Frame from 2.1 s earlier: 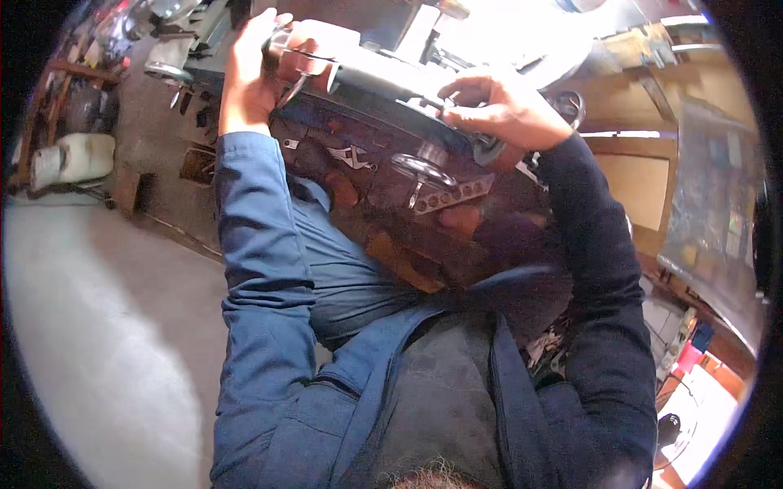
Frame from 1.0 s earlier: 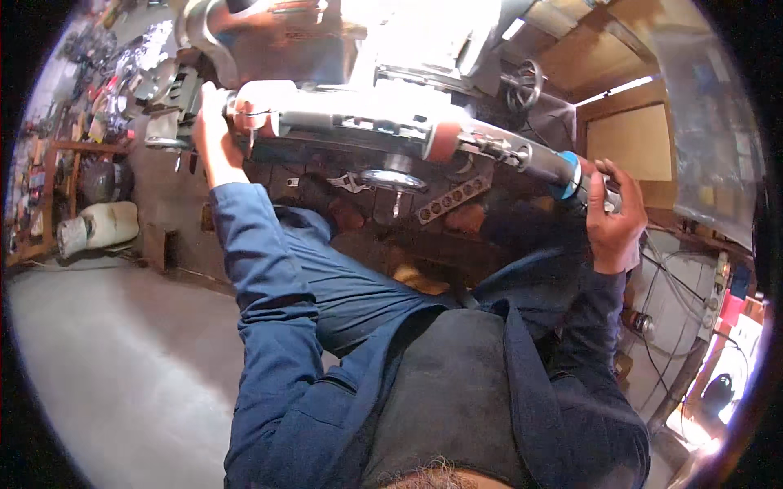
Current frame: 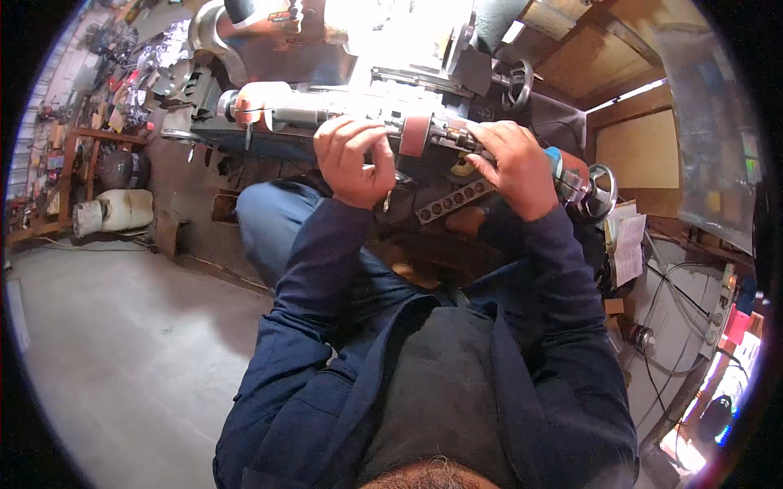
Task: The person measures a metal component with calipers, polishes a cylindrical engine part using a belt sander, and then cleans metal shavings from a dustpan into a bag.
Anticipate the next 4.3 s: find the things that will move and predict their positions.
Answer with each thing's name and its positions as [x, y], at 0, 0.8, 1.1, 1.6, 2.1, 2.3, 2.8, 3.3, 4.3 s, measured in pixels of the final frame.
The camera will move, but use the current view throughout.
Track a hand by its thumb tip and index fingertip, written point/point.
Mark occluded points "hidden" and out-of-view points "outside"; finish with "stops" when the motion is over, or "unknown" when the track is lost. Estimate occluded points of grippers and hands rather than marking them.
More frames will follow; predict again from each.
left hand: [379, 134]/[380, 133] [486, 244]/[498, 236] [572, 219]/[594, 204] [559, 202]/[583, 194] [558, 210]/[589, 192] [532, 214]/[542, 169] [231, 77]/[242, 87] [219, 92]/[234, 88] [218, 97]/[239, 90]
right hand: [475, 160]/[477, 124] [551, 195]/[596, 162] [556, 196]/[582, 173] [540, 194]/[583, 175] [551, 206]/[583, 176] [571, 237]/[597, 179] [520, 159]/[515, 136] [516, 160]/[514, 142] [513, 160]/[509, 146]

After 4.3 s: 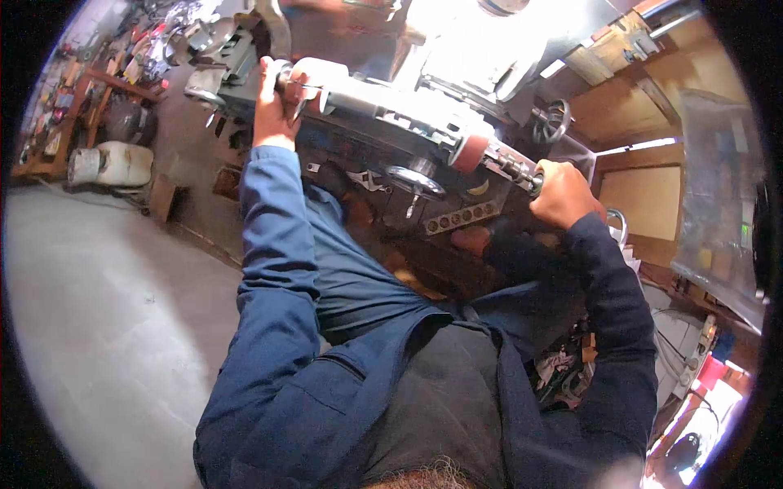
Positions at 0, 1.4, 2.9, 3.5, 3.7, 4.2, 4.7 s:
round steel spindle knob: [281, 78] [268, 73] hidden hidden hidden hidden [264, 81]
left hand: [262, 64]/[284, 62] [251, 67]/[273, 68] [280, 53]/[290, 58] [330, 39]/[337, 48] [323, 44]/[333, 52] [249, 69]/[261, 71] [255, 67]/[265, 54]
right hand: [542, 191]/[540, 178] [535, 191]/[536, 178] [555, 254]/[562, 243] [556, 243]/[558, 237] [557, 244]/[561, 236] [559, 256]/[560, 247] [562, 249]/[577, 244]

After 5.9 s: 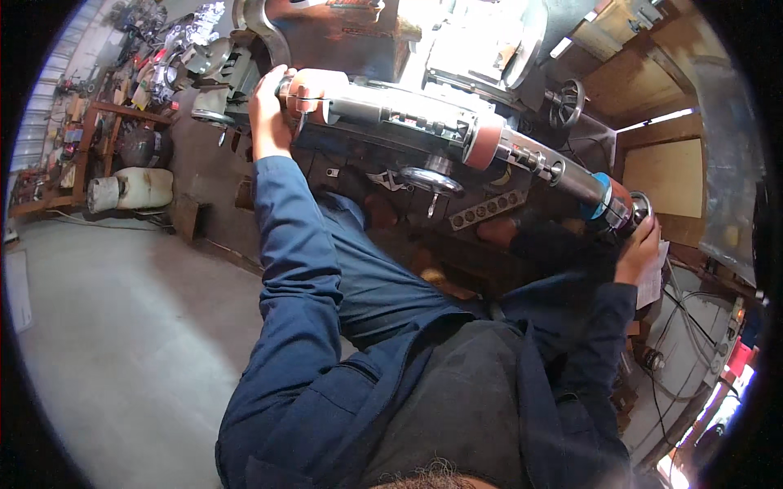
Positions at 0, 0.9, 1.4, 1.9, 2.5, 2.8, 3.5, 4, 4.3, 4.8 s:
left hand: [276, 67]/[283, 67] [427, 137]/[424, 107] [424, 134]/[425, 108] [437, 134]/[439, 110] [441, 108]/[435, 107] [431, 118]/[433, 111] [435, 138]/[442, 108] [433, 130]/[434, 114] [428, 121]/[429, 119] [437, 150]/[438, 92]
right hand: [649, 213]/[648, 214] [532, 178]/[538, 144] [511, 163]/[516, 143] [514, 168]/[511, 139] [508, 164]/[508, 135] [511, 161]/[509, 135] [509, 170]/[519, 129] [511, 163]/[512, 134] [518, 164]/[511, 133] [632, 179]/[663, 164]

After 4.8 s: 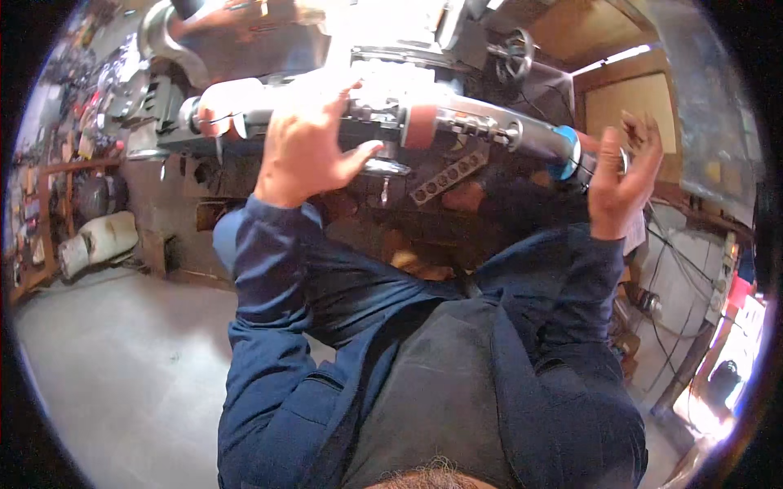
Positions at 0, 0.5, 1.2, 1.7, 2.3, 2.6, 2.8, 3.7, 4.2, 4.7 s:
steel camshaft: [414, 121] [411, 119] [410, 119] [405, 116] [402, 117] [401, 118] [405, 117] [403, 100] stops
chrome tailstock handwheel: [619, 169] [607, 167] [613, 167] [609, 165] [609, 165] [611, 167] [613, 168] [611, 148] [609, 137] [610, 140]
left hand: [371, 137]/[358, 73] [378, 132]/[394, 82] [376, 149]/[327, 27] [376, 136]/[389, 82] [373, 138]/[383, 87] [371, 139]/[380, 90] [376, 137]/[391, 87] [232, 44]/[225, 53] [246, 29]/[235, 42] [250, 34]/[236, 45]
right hand: [601, 131]/[635, 110] [616, 144]/[619, 142] [622, 172]/[629, 160] [617, 136]/[615, 138] [622, 157]/[627, 147] [623, 164]/[626, 153] [624, 167]/[628, 157] [610, 130]/[611, 104] [623, 121]/[606, 92] [633, 111]/[609, 85]

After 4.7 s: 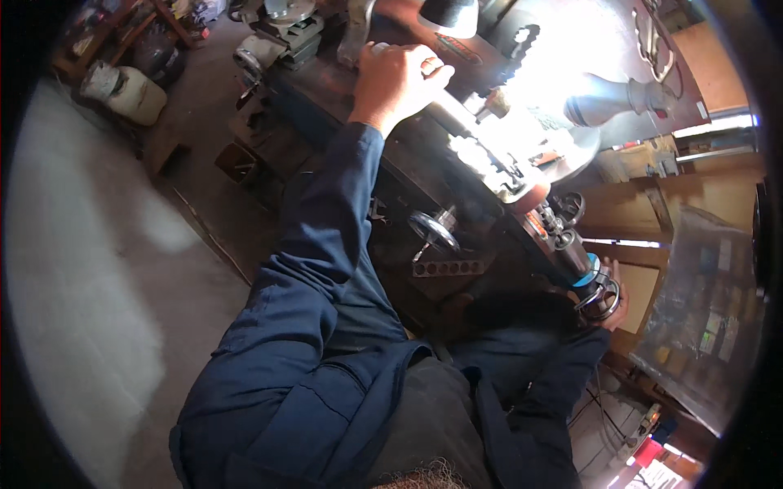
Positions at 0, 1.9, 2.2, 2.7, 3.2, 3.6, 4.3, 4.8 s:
chrome tailstock handwheel: [601, 298] [589, 308] stops
left hand: [448, 70]/[430, 66] [394, 77]/[394, 65] [389, 76]/[387, 62] [350, 188]/[334, 147] [306, 179]/[303, 174] [367, 191]/[368, 161] [365, 162]/[362, 132] [373, 161]/[373, 133]
right hand: [625, 285]/[617, 261] [621, 304]/[607, 284] [619, 306]/[610, 283] [553, 347]/[559, 344] [478, 360]/[482, 355] [514, 357]/[510, 357] [507, 387]/[501, 393] [519, 433]/[548, 431]

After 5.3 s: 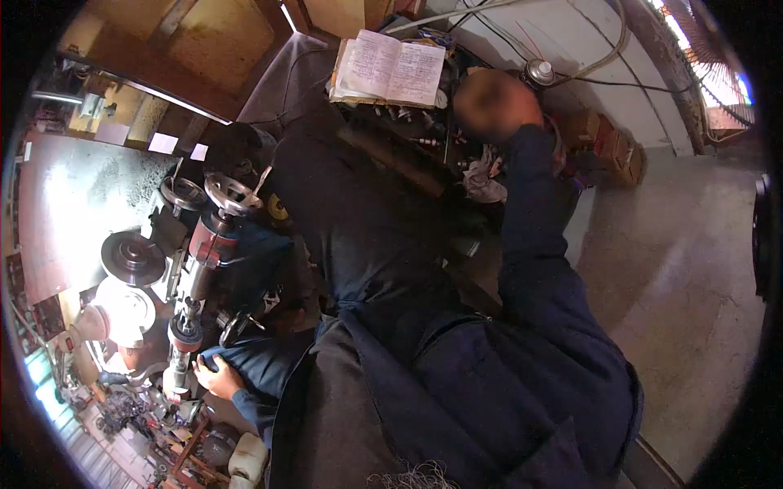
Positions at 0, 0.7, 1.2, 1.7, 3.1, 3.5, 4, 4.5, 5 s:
L-shaped hex key: hidden hidden hidden hidden [462, 93] [363, 176] [201, 353] [120, 341] [95, 367]
black gooseneck lamp: [118, 360] [118, 360] [118, 360] [118, 360] [118, 360] [118, 360] [118, 360] [112, 348] [99, 352]
left hand: [213, 355]/[198, 355] [211, 354]/[197, 353] [210, 354]/[197, 352] [211, 356]/[197, 355] [216, 366]/[207, 367] [202, 345]/[193, 343] [201, 369]/[188, 365] [122, 350]/[118, 359] [117, 364]/[115, 356]
right hand: [489, 106]/[497, 75] [459, 153]/[470, 141] [450, 145]/[467, 137] [468, 132]/[477, 119] [483, 74]/[485, 76] [335, 71]/[325, 86] [211, 345]/[219, 340] [121, 343]/[116, 338] [87, 368]/[86, 364]

